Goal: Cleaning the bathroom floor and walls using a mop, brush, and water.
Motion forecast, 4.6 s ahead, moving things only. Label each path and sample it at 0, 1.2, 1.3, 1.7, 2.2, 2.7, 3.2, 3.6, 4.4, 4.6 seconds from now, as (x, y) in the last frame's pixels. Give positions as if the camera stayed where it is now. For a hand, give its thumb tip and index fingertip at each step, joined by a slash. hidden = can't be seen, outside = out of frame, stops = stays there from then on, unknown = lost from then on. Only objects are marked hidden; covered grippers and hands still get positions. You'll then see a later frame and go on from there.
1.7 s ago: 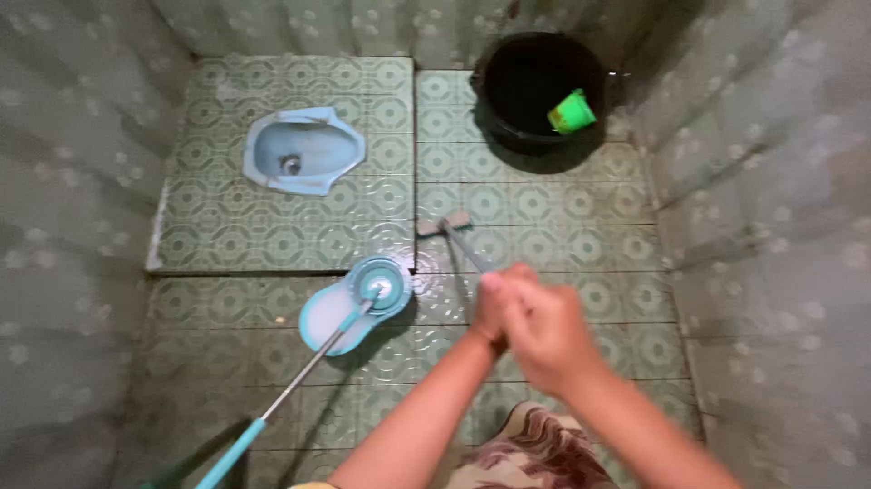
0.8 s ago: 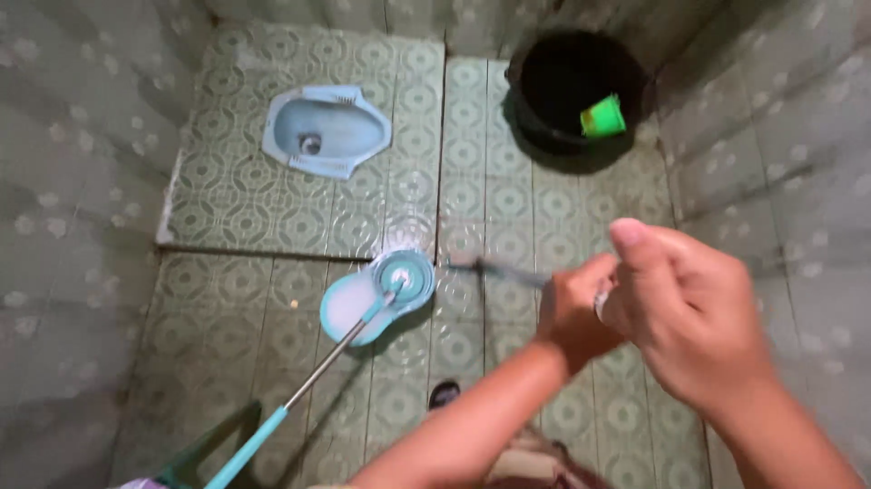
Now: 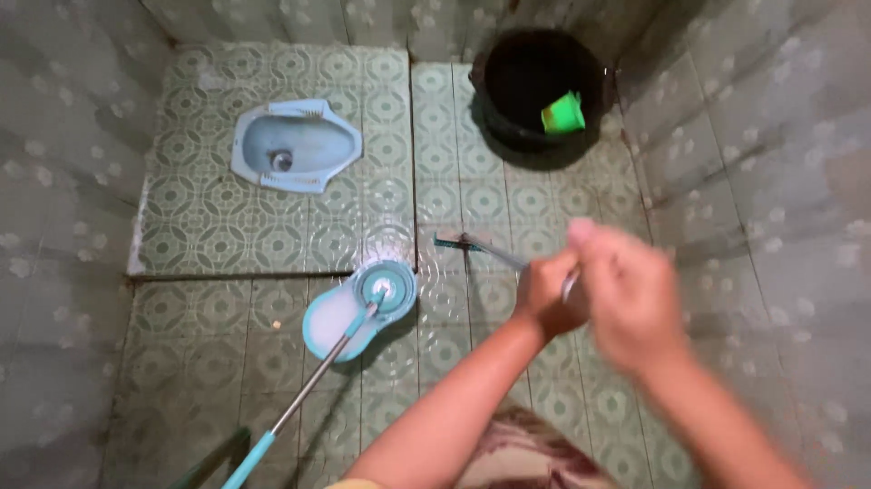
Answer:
long-handled floor scrub brush: (495, 253) (639, 321) (667, 327) (734, 350) (770, 358) outside (865, 398) (788, 396) (648, 377) (636, 420)
left hand: (602, 268)/(590, 270) (756, 339)/(747, 322) (790, 354)/(780, 340) (806, 393)/(807, 380) (809, 440)/(788, 428) outside outside outside/(858, 435) (715, 417)/(701, 410) (763, 434)/(744, 413)
right hand: (586, 243)/(572, 252) (757, 269)/(729, 321) (797, 307)/(760, 359) outside/(858, 384) (865, 446)/(843, 424) outside outside outside (757, 448)/(727, 433) (817, 401)/(797, 460)

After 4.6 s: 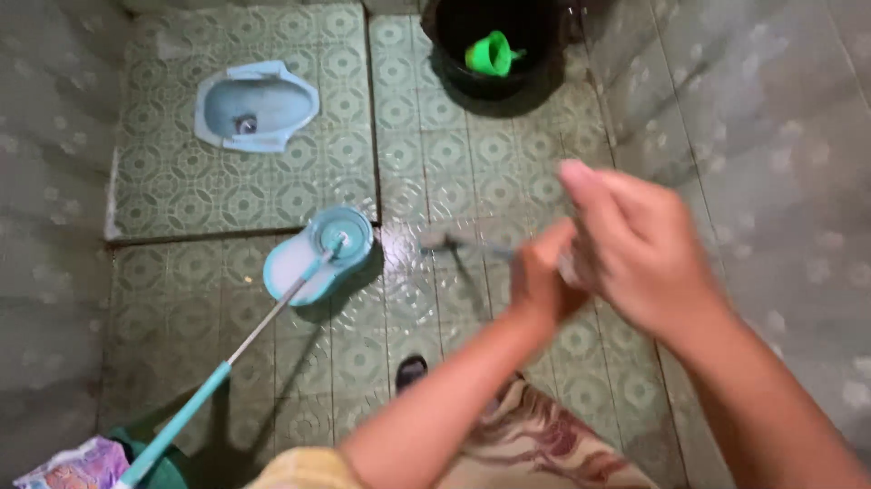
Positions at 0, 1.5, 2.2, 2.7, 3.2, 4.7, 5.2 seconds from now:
long-handled floor scrub brush: (479, 247) (401, 277) (413, 250) (372, 200) (392, 235) (402, 268) (366, 281)
left hand: (605, 260)/(592, 246) (477, 314)/(468, 312) (505, 269)/(489, 266) (494, 242)/(484, 245) (480, 274)/(471, 267) (479, 282)/(475, 282) (455, 308)/(446, 308)
right hand: (584, 181)/(581, 242) (427, 372)/(428, 373) (471, 286)/(472, 301) (428, 279)/(456, 312) (408, 281)/(428, 312) (420, 328)/(442, 350) (350, 390)/(391, 405)

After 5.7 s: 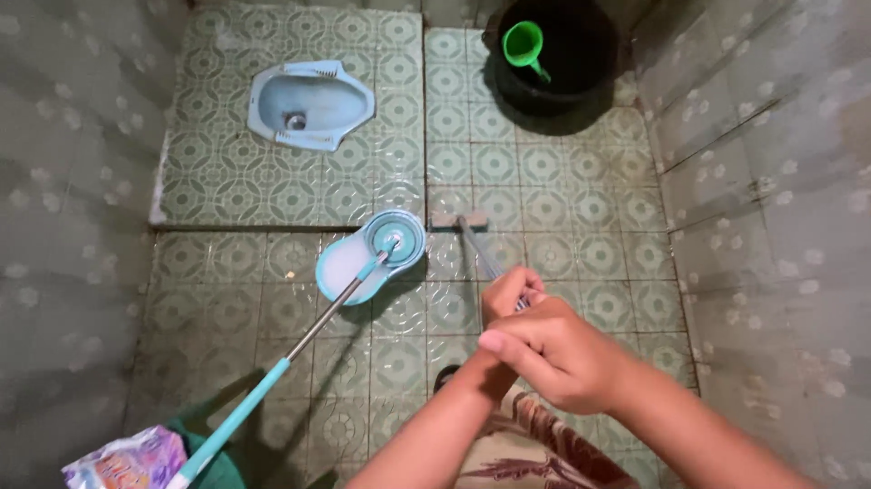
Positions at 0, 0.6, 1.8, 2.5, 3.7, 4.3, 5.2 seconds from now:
long-handled floor scrub brush: (478, 247) (473, 222) (699, 249) (791, 250) (750, 108) (722, 114) (721, 122)
left hand: (542, 290)/(533, 289) (532, 271)/(524, 268) (732, 308)/(720, 310) outside/(862, 283) (836, 166)/(813, 160) (829, 179)/(805, 169) (754, 202)/(743, 202)
right hand: (490, 345)/(516, 360) (480, 286)/(497, 315) (742, 322)/(754, 352) outside outside/(853, 131) outside/(847, 130) (780, 131)/(769, 134)

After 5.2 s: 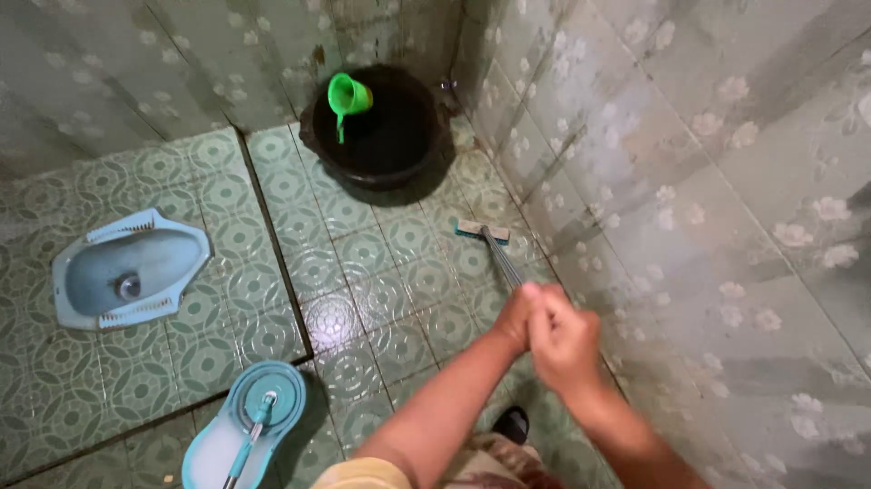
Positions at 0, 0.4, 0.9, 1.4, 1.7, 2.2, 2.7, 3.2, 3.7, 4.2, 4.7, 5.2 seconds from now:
long-handled floor scrub brush: (501, 258) (517, 252) (559, 197) (569, 183) (617, 167) (614, 186) (561, 183) (500, 168) (437, 132) (367, 125) (341, 153) (402, 204)
left hand: (568, 312)/(561, 309) (619, 274)/(613, 259) (663, 194)/(650, 183) (672, 213)/(659, 204) (742, 195)/(716, 200) (731, 225)/(708, 221) (656, 221)/(642, 216) (563, 193)/(557, 194) (505, 157)/(501, 159) (437, 135)/(430, 134) (388, 167)/(397, 180) (456, 223)/(451, 227)
right hand: (537, 296)/(532, 292) (608, 223)/(598, 257) (660, 110)/(663, 154) (680, 179)/(669, 182) (767, 139)/(754, 176) (749, 190)/(736, 217) (660, 195)/(653, 213) (560, 171)/(562, 190) (475, 102)/(481, 131) (359, 58)/(386, 91) (308, 134)/(351, 148) (400, 217)/(439, 224)

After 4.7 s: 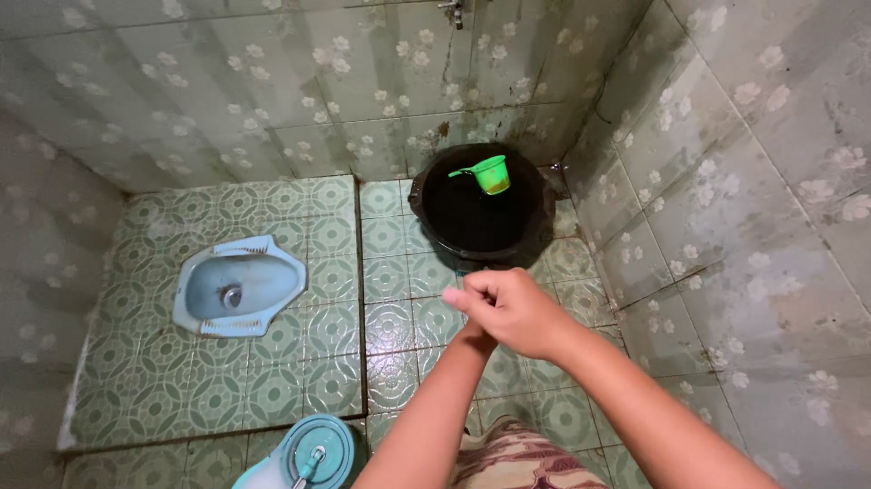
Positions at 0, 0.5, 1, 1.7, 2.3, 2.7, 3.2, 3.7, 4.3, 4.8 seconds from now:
long-handled floor scrub brush: (465, 278) (515, 346) (544, 417) (479, 313) (477, 303) (485, 343) (490, 352) (500, 333) (533, 338) (535, 319)
left hand: (503, 283)/(508, 298) (563, 359)/(555, 360) (606, 420)/(596, 421) (563, 358)/(557, 357) (553, 333)/(553, 338) (610, 360)/(603, 339) (611, 360)/(606, 351) (608, 374)/(609, 357) (634, 372)/(629, 361) (599, 338)/(596, 334)
right hand: (449, 294)/(490, 314) (527, 409)/(571, 426) outside (512, 358)/(545, 386) (490, 331)/(519, 359) (547, 314)/(573, 364) (537, 316)/(573, 365) (543, 330)/(559, 368) (586, 346)/(615, 386) (581, 349)/(605, 376)

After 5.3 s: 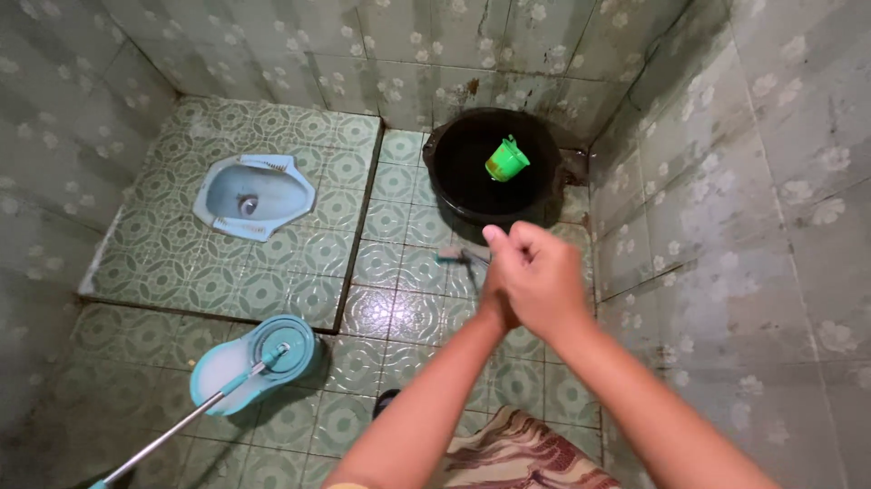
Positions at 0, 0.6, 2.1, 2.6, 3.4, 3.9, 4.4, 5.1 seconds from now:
long-handled floor scrub brush: (474, 258) (459, 270) (319, 241) (326, 231) (414, 373) outside (531, 319) (527, 254)
left hand: (547, 273)/(538, 263) (549, 280)/(546, 265) (422, 266)/(420, 265) (408, 268)/(410, 259) (521, 430)/(512, 429) outside (596, 387)/(589, 382) (589, 322)/(586, 319)
right hand: (490, 237)/(521, 271) (478, 234)/(519, 272) (339, 233)/(362, 266) (343, 241)/(361, 270) (465, 418)/(487, 464) outside (565, 344)/(583, 385) (561, 241)/(564, 282)

